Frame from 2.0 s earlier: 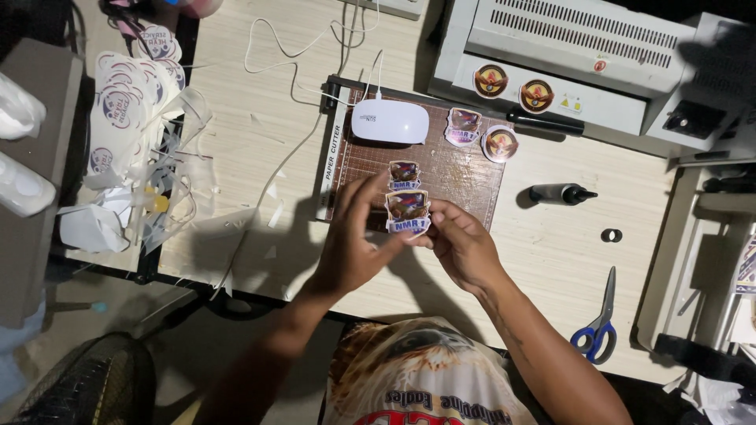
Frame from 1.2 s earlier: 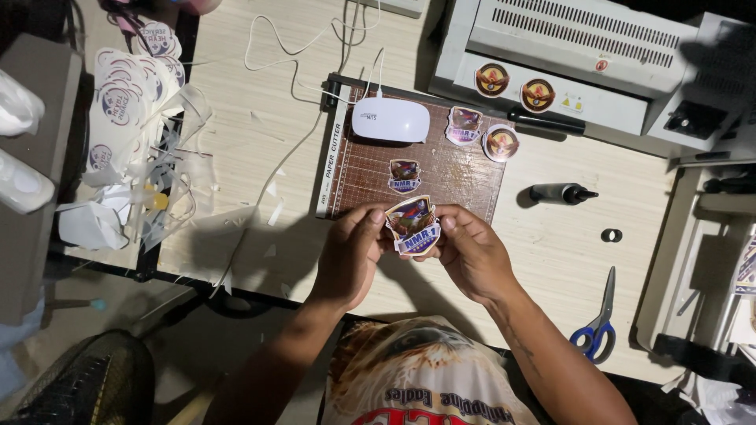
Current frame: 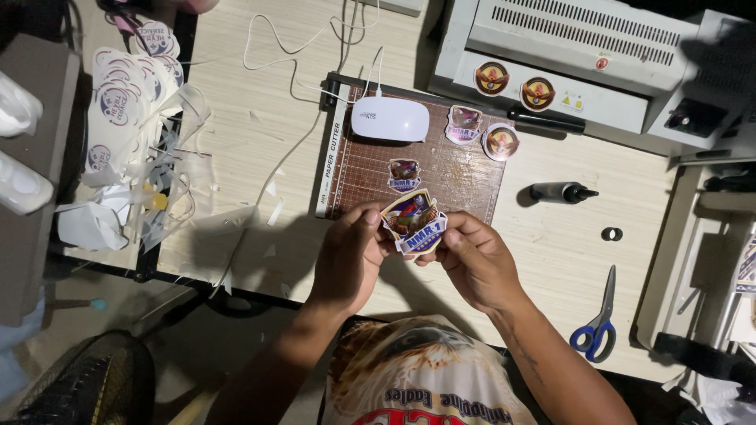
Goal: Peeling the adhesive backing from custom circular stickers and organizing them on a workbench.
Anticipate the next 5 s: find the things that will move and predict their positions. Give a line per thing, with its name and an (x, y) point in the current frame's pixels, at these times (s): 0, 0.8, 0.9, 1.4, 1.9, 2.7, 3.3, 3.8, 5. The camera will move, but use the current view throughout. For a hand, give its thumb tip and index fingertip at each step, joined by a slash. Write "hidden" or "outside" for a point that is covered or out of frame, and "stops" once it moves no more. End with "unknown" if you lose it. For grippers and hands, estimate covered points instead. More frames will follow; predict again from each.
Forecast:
shield-shaped NMR 1 sticker: (415, 223) (419, 234) (420, 236) (421, 239) (421, 240) (419, 232) (426, 224) (437, 220) (507, 12)
left hand: (369, 212)/(394, 213) (375, 219)/(396, 217) (377, 221)/(398, 217) (379, 218)/(403, 222) (381, 221)/(403, 222) (378, 218)/(400, 218) (395, 232)/(406, 225) (400, 227)/(416, 220) (406, 213)/(413, 207)
right hand: (452, 232)/(434, 228) (470, 210)/(436, 211) (465, 208)/(432, 207) (455, 212)/(432, 213) (443, 213)/(430, 212) (451, 212)/(433, 214) (461, 207)/(442, 207) (472, 206)/(449, 204) outside

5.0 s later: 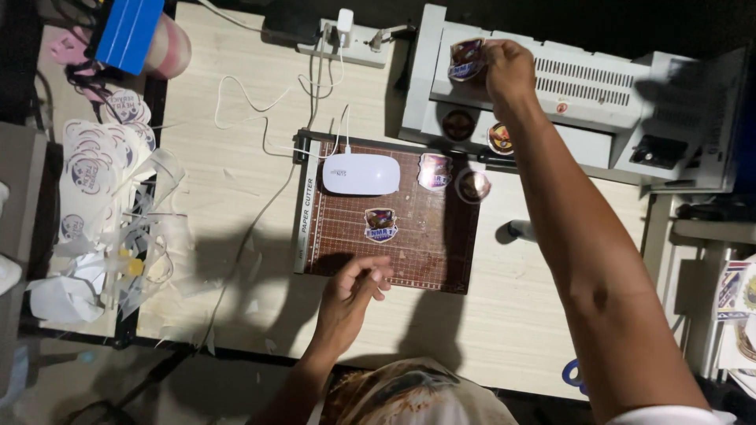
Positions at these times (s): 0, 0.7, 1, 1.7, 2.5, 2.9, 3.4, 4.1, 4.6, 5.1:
shield-shaped NMR 1 sticker: (379, 224) (379, 224) (379, 224) (379, 224) (389, 227) (410, 222) (406, 205) (401, 210) (391, 225) (401, 236)
left hand: (378, 272)/(386, 262) (387, 242)/(371, 194) (392, 235)/(375, 191) (391, 236)/(376, 193) (398, 243)/(376, 196) (431, 261)/(399, 203) (388, 239)/(365, 205) (404, 234)/(387, 194) (400, 246)/(398, 223) (372, 231)/(415, 235)
right hand: (492, 45)/(482, 47) (472, 152)/(469, 141) (420, 228)/(417, 210) (410, 226)/(409, 208) (407, 224)/(399, 218) (432, 214)/(417, 213) (437, 212)/(441, 200) (418, 209)/(419, 206) (431, 216)/(423, 214) (429, 225)/(416, 232)

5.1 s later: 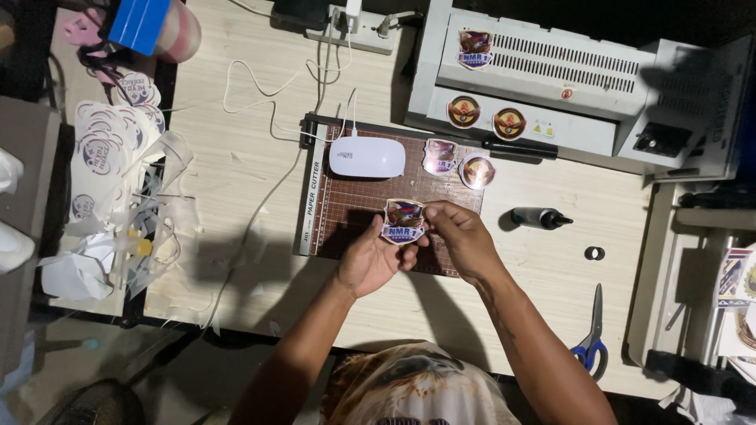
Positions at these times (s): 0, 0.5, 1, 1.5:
shield-shaped NMR 1 sticker: (403, 222) (419, 215) (451, 185) (523, 61)
left hand: (375, 215)/(417, 220) (393, 213)/(413, 215) (395, 212)/(416, 207) (396, 235)/(414, 233)
right hand: (431, 211)/(418, 218) (443, 202)/(431, 208) (484, 169)/(465, 176) (551, 41)/(539, 50)

